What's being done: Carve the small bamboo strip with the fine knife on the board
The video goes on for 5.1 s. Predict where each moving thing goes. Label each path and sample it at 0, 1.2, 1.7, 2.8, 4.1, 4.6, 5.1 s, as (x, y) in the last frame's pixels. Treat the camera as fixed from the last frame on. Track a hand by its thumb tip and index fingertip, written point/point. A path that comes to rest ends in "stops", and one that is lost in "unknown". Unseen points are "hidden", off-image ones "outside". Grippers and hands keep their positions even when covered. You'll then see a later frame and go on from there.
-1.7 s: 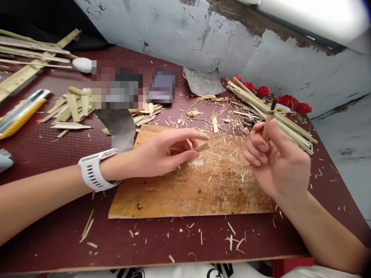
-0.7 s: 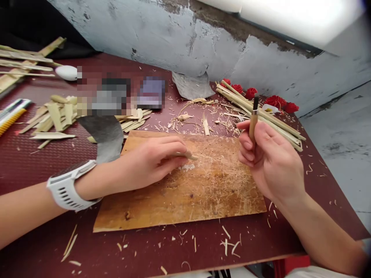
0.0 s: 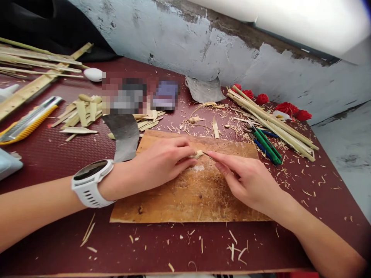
small bamboo strip: (196, 155) (193, 173) (192, 173) (192, 172) (197, 166) stops
fine carving knife with wooden handle: (217, 160) (213, 167) (213, 166) (215, 167) (217, 174) (214, 178) (214, 179)
left hand: (197, 159)/(192, 161) (198, 171)/(197, 162) (197, 170)/(199, 161) (197, 170)/(197, 162) (194, 179)/(203, 163) (195, 181)/(203, 166) (195, 181)/(204, 170)
right hand: (223, 167)/(207, 154) (220, 174)/(202, 162) (217, 171)/(201, 161) (220, 173)/(203, 160) (210, 171)/(224, 180) (208, 175)/(224, 184) (210, 177)/(225, 188)

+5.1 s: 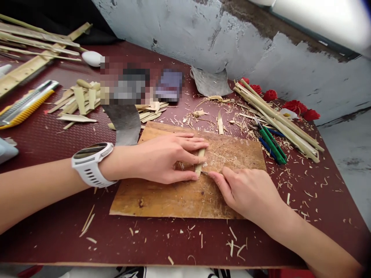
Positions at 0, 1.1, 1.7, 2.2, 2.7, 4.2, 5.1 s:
fine carving knife with wooden handle: (217, 176) (217, 176) (232, 179) (219, 185) (211, 184) hidden (220, 182)
left hand: (197, 177)/(207, 166) (197, 178)/(209, 167) (198, 181)/(213, 157) (198, 182)/(212, 159) (198, 182)/(207, 169) (198, 178)/(204, 170) (197, 179)/(213, 158)
right hand: (213, 173)/(228, 185) (220, 181)/(209, 174) (238, 179)/(235, 173) (285, 178)/(274, 209) (202, 157)/(227, 203) (185, 157)/(219, 188) (245, 173)/(255, 198)

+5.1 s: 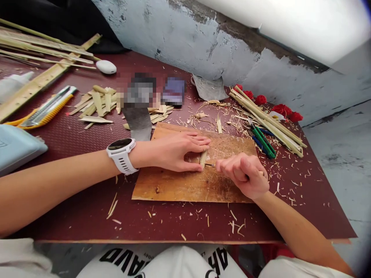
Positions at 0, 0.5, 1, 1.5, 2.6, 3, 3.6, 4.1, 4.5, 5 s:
small bamboo strip: (203, 158) (203, 159) (203, 160) (203, 159) (204, 160) (201, 162) (205, 160) (207, 159) (212, 146) (213, 147)
fine carving knife with wooden handle: (223, 168) (223, 166) (222, 166) (223, 165) (233, 167) (219, 158) (232, 159) (253, 157) (232, 178) (241, 174)
left hand: (202, 170)/(214, 152) (203, 170)/(214, 152) (203, 171)/(215, 154) (203, 170)/(216, 152) (202, 168)/(215, 154) (201, 166)/(206, 163) (202, 169)/(213, 157) (203, 168)/(221, 156) (211, 162)/(224, 137) (210, 156)/(213, 141)
right hand: (242, 157)/(250, 179) (251, 150)/(251, 179) (246, 152)/(250, 179) (240, 149)/(250, 176) (214, 151)/(234, 177) (200, 144)/(220, 169) (231, 137)/(241, 168) (248, 133)/(255, 169) (209, 169)/(214, 162) (219, 165)/(218, 164)

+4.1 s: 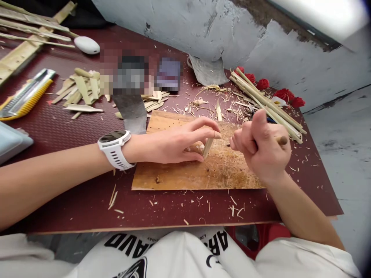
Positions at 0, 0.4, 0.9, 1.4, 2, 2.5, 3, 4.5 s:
small bamboo strip: (208, 147) (213, 133) (214, 134) (215, 142) (215, 146) (213, 142) (213, 149) (212, 141)
fine carving knife with wooden handle: (258, 143) (234, 165) (245, 161) (241, 162) (240, 163) (241, 164) (234, 164) (222, 148)
left hand: (204, 156)/(222, 144) (212, 150)/(227, 123) (211, 143)/(215, 127) (211, 142)/(208, 140) (208, 151)/(201, 155) (207, 147)/(203, 148) (207, 153)/(199, 157) (207, 141)/(203, 141)
right hand: (254, 117)/(259, 155) (209, 158)/(215, 150) (220, 153)/(219, 152) (222, 153)/(216, 154) (218, 153)/(215, 144) (218, 150)/(214, 142) (216, 154)/(210, 152) (226, 145)/(218, 144)

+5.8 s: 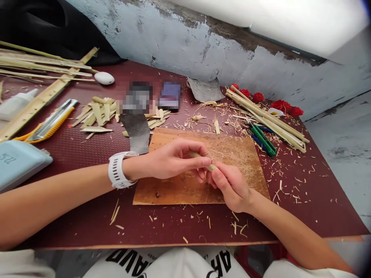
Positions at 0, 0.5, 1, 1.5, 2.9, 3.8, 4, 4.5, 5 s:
small bamboo strip: (204, 161) (207, 163) (214, 179) (214, 181) (185, 164) (193, 162) (198, 163) (200, 164) (200, 166)
fine carving knife with wooden handle: hidden hidden (223, 172) (223, 172) (243, 152) (229, 143) (229, 155) (221, 174) (221, 174)
left hand: (217, 163)/(208, 169) (216, 167)/(214, 157) (225, 179)/(223, 176) (232, 172)/(235, 191) (193, 158)/(187, 158) (186, 154)/(196, 160) (198, 169)/(202, 165) (201, 176)/(203, 165) (200, 176)/(208, 164)
right hand: (211, 176)/(212, 187) (198, 186)/(204, 194) (189, 199)/(207, 217) (194, 199)/(207, 215) (228, 151)/(241, 152) (230, 149)/(223, 131) (227, 160)/(218, 146) (223, 179)/(209, 168) (225, 180)/(207, 170)

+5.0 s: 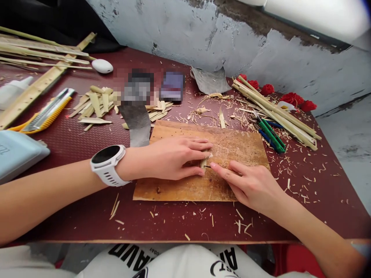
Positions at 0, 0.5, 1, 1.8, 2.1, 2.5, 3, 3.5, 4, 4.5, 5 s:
small bamboo strip: (204, 161) (204, 162) (203, 161) (204, 162) (205, 161) (205, 154) (201, 168) (208, 171) (204, 170) stops
fine carving knife with wooden handle: (226, 171) (227, 171) (226, 171) (227, 173) (229, 167) (233, 160) (231, 164) (226, 164) (221, 162) stops
left hand: (204, 173)/(213, 160) (205, 172)/(213, 160) (204, 172)/(215, 160) (204, 171)/(214, 161) (211, 170)/(208, 159) (204, 158)/(194, 158) (202, 165)/(209, 157) (212, 179)/(207, 158) (215, 185)/(208, 158) (214, 187)/(207, 157) (213, 190)/(208, 157)
right hand: (230, 177)/(211, 166) (229, 176)/(213, 164) (230, 176)/(211, 165) (232, 179)/(212, 166) (224, 171)/(223, 160) (229, 162)/(231, 160) (224, 166)/(235, 171) (220, 164)/(231, 171) (218, 159)/(230, 167) (215, 166)/(228, 171) (217, 163)/(230, 169)

